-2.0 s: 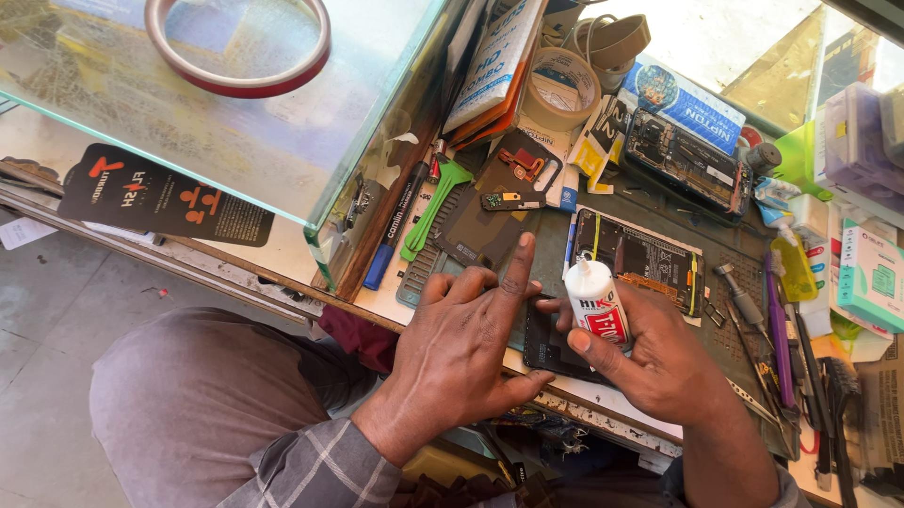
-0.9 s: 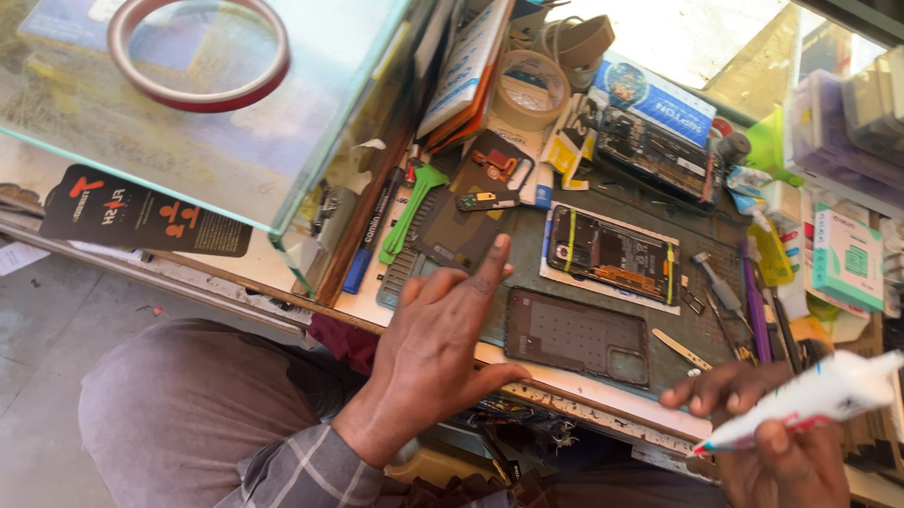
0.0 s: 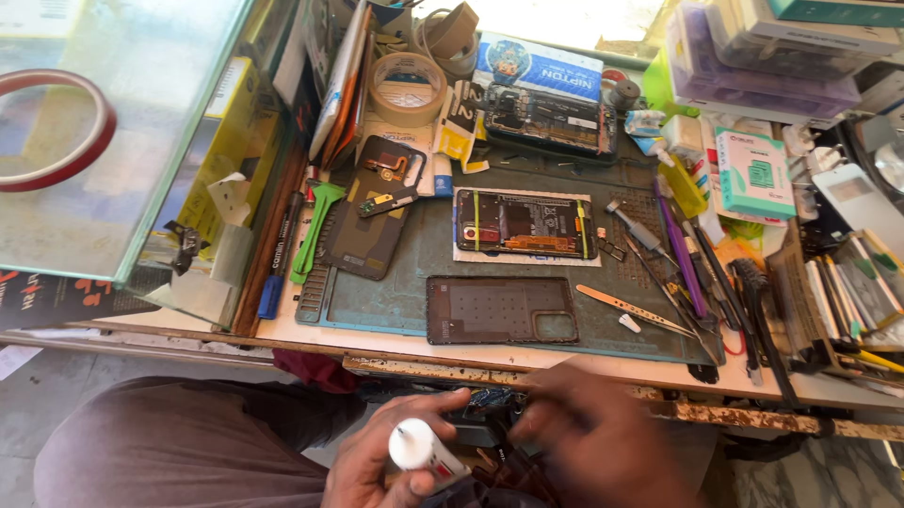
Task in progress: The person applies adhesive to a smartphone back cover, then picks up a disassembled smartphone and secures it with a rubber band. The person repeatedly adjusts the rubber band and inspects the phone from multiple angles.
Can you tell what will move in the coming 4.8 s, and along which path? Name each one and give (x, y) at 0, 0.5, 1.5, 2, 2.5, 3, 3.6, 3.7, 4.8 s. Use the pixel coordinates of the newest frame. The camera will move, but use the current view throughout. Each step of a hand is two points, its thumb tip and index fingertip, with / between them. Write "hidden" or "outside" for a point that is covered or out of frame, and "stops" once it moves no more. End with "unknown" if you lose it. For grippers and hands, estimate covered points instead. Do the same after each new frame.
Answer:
white glue tube: (428, 454) (457, 447) (465, 456) (460, 453) (462, 456) (465, 455) (471, 463) (474, 464) (692, 333)
small white glue cap: (630, 323) (632, 330) (541, 425) (542, 427) (541, 426) (544, 431) (522, 449) (515, 454) hidden
left hand: (426, 476)/(441, 429) (469, 452)/(466, 427) (502, 480)/(488, 436) (501, 478)/(486, 436) (502, 479)/(484, 436) (500, 479)/(480, 430) (508, 487)/(483, 440) (508, 489)/(482, 449) (486, 486)/(461, 385)
right hand: (526, 424)/(534, 388) (638, 339)/(644, 325) (541, 437)/(533, 418) (543, 436)/(534, 421) (539, 437)/(533, 420) (545, 446)/(535, 429) (525, 458)/(521, 444) (518, 452)/(526, 452) (796, 356)/(782, 358)

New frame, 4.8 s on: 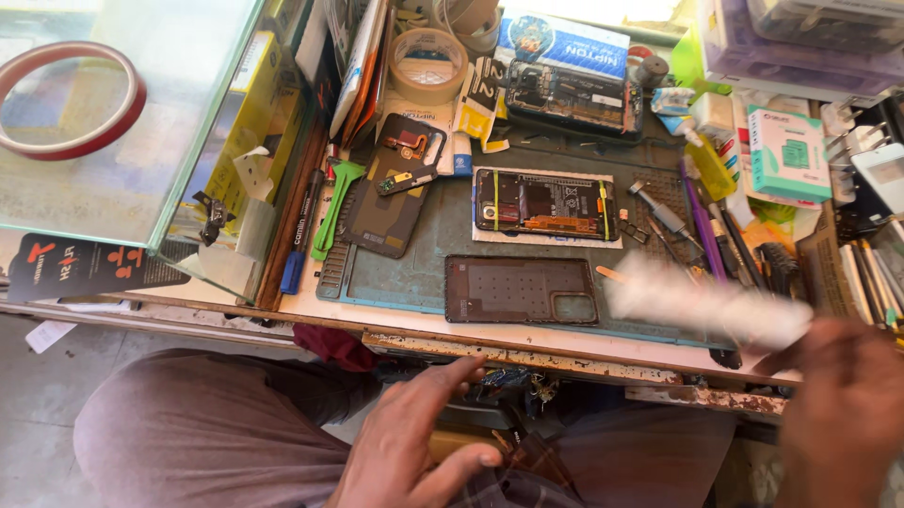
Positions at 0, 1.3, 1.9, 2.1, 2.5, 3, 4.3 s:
white glue tube: (706, 305) (728, 218) stops
disassembled black smartphone: (544, 205) (544, 205) (544, 205) (544, 205) (544, 205) (546, 198) (460, 445)
yellow-green rubber band: (496, 200) (496, 200) (496, 200) (496, 200) (496, 200) (501, 194) (434, 403)
left hand: (493, 457)/(469, 359) (543, 441)/(525, 389) (490, 423)/(477, 427) (487, 415)/(464, 434) (496, 440)/(456, 448) (498, 452)/(465, 450) (471, 447)/(492, 421)
right hand: (820, 330)/(806, 333) (630, 382)/(608, 367) (524, 430)/(532, 418) (591, 357)/(583, 343) (569, 248)/(556, 168) (575, 244)/(562, 161) (457, 412)/(452, 389)

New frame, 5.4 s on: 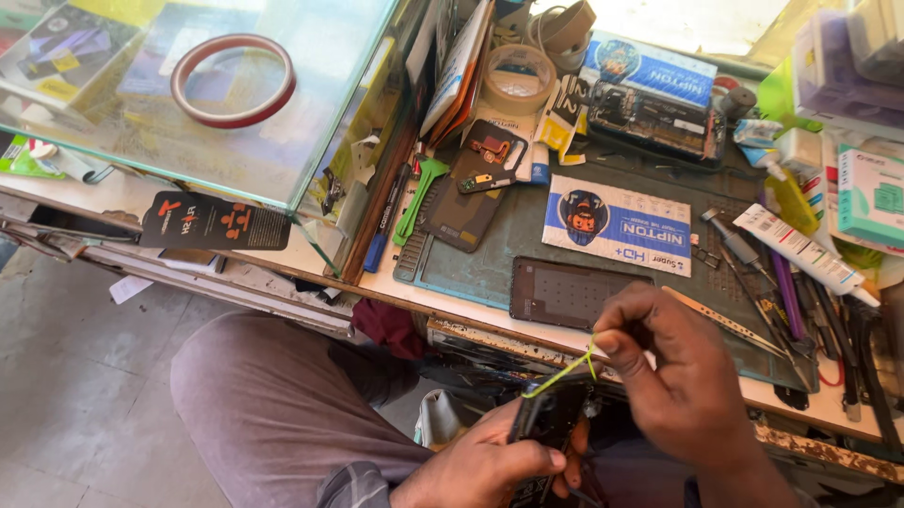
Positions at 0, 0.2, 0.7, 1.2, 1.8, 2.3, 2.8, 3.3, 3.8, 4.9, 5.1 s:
disassembled black smartphone: (544, 440) (515, 431) (468, 393) (496, 356) (528, 427) (549, 421) (566, 426) (512, 421) (505, 435) (447, 409) (455, 417)
yellow-green rubber band: (568, 370) (698, 274) (708, 263) stops
yellow-green rubber band: hidden hidden (504, 465) (574, 397) (538, 357) (566, 382) (583, 393) (691, 338) (724, 275) stops
left hand: (553, 456)/(577, 437) (528, 428)/(560, 394) (459, 355)/(477, 286) (510, 391)/(461, 255) (545, 415)/(579, 349) (563, 454)/(588, 380) (565, 476)/(591, 362) (513, 425)/(543, 323) (511, 440)/(532, 338) (423, 385)/(453, 331) (430, 374)/(467, 332)
right hand: (606, 347)/(611, 343) (696, 290)/(699, 283) (743, 253)/(751, 247) (564, 403)/(555, 351) (573, 374)/(576, 339) (586, 393)/(598, 379) (609, 353)/(610, 359) (701, 354)/(701, 349) (686, 328)/(698, 279) (548, 409)/(562, 371) (546, 344)/(551, 246)

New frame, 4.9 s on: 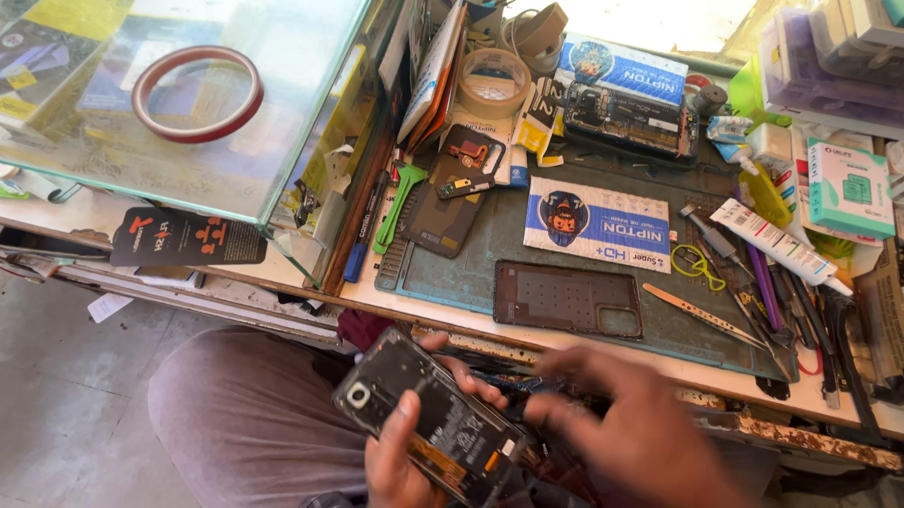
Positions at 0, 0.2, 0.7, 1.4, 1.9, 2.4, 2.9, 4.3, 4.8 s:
disassembled black smartphone: (431, 418) (440, 424) (451, 413) (500, 380) (496, 376) (508, 367) (511, 354) (530, 347) (537, 357)
purple phone back cover with dark inside: (568, 299) (568, 299) (549, 301) (626, 344) (545, 359) (505, 363) (511, 352) (529, 345) (537, 357)
left hand: (407, 394)/(437, 338) (415, 382)/(451, 340) (400, 365)/(470, 335) (448, 383)/(512, 311) (424, 425)/(513, 296) (445, 403)/(488, 288) (472, 353)/(503, 272) (463, 309)/(525, 267) (460, 304)/(531, 276)
right hand: (533, 413)/(547, 375) (529, 348)/(531, 252) (524, 341)/(502, 233) (654, 409)/(720, 314) (570, 428)/(633, 343) (547, 427)/(599, 341) (552, 427)/(597, 347) (562, 426)/(578, 374) (553, 437)/(573, 377)

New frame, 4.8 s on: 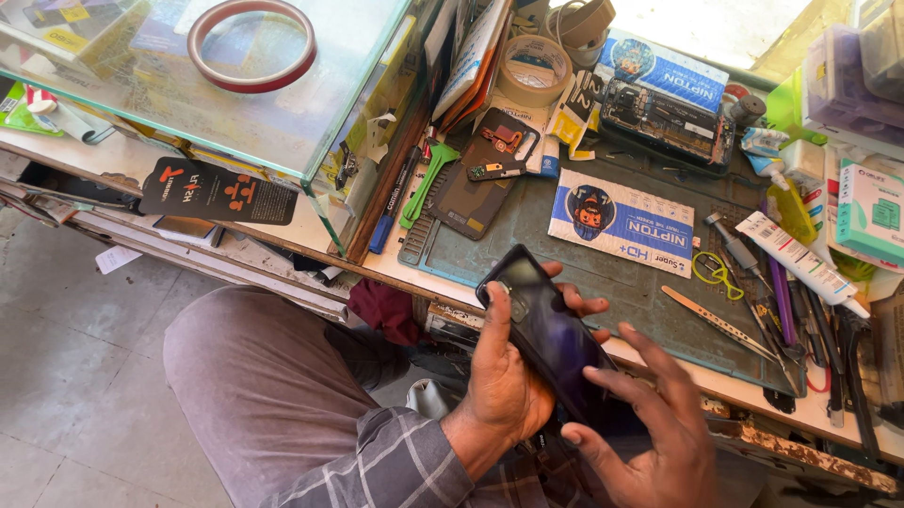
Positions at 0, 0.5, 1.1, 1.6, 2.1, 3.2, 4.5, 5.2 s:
disassembled black smartphone: (558, 346) (553, 343) (557, 349) (560, 364) (579, 440) (561, 422) (567, 430) (549, 416)
purple phone back cover with dark inside: (561, 344) (556, 340) (560, 347) (561, 364) (579, 441) (563, 425) (567, 433) (550, 419)
yellow-green rubber band: (725, 279) (725, 279) (725, 279) (725, 279) (725, 279) (737, 281) (677, 373) (566, 421)
left hand: (484, 285)/(557, 265) (501, 297)/(570, 281) (498, 299)/(567, 283) (530, 307)/(581, 294) (595, 413)/(631, 430) (586, 422)/(623, 395) (594, 442)/(621, 412) (581, 425)/(603, 402)
right hand: (566, 428)/(591, 370) (552, 411)/(553, 365) (547, 422)/(571, 373) (590, 418)/(614, 405) (639, 396)/(650, 335) (741, 292)/(733, 259) (706, 367)/(696, 359) (590, 478)/(575, 444)

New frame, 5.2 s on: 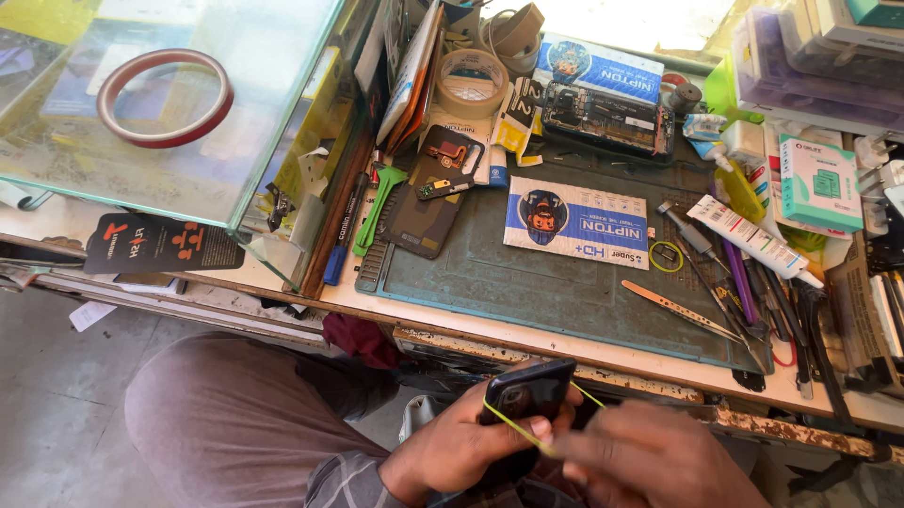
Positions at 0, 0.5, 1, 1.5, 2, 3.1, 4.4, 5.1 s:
disassembled black smartphone: (521, 423) (515, 424) (570, 413) (511, 438) (536, 439) (527, 441) (558, 390) (540, 395)
purple phone back cover with dark inside: (523, 426) (516, 427) (514, 434) (512, 441) (539, 446) (527, 443) (565, 392) (542, 398)
yellow-green rubber band: (537, 428) (613, 401) (538, 412) (560, 414) (589, 412) (535, 391) (546, 382) (512, 347)
left hand: (552, 429)/(575, 403) (537, 438)/(574, 401) (545, 474)/(562, 376) (538, 457)/(575, 425) (556, 481)/(583, 416) (537, 441)/(584, 422) (564, 410)/(546, 369) (552, 388)/(578, 334)
right hand: (570, 480)/(553, 448) (822, 389)/(751, 364) (547, 507)/(507, 435) (652, 454)/(684, 454) (704, 358)/(657, 347) (600, 421)/(597, 397) (551, 423)/(565, 409) (543, 489)/(621, 347)

